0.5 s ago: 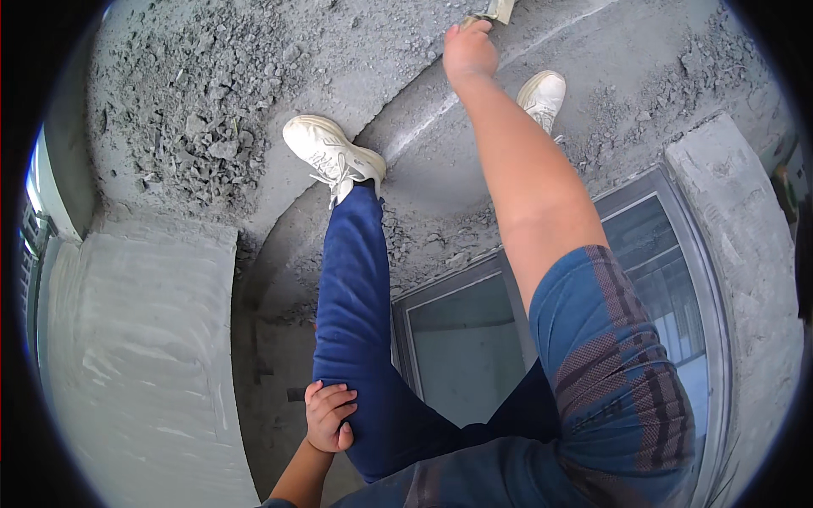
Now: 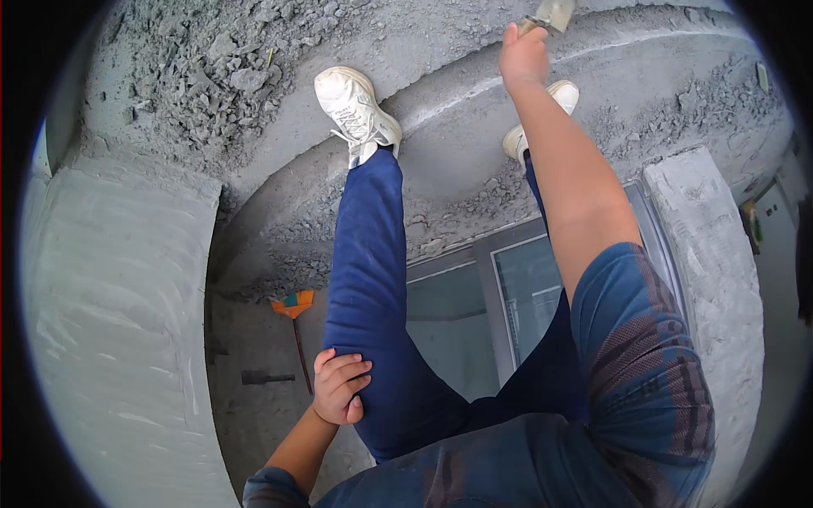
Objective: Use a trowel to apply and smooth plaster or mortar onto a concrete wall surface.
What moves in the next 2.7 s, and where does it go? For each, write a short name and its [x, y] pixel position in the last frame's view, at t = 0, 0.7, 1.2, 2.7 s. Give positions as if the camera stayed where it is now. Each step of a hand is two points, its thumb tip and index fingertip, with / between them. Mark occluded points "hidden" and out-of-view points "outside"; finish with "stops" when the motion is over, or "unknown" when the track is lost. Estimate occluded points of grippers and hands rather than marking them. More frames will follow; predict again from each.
metal trowel with wooden handle: [549, 18] [508, 48] [371, 16] hidden
left hand: [361, 398]/[365, 383] [354, 399]/[360, 384] [347, 402]/[353, 389] [704, 445]/[709, 439]
right hand: [510, 26]/[531, 40] [455, 56]/[474, 71] [360, 56]/[385, 45] unknown

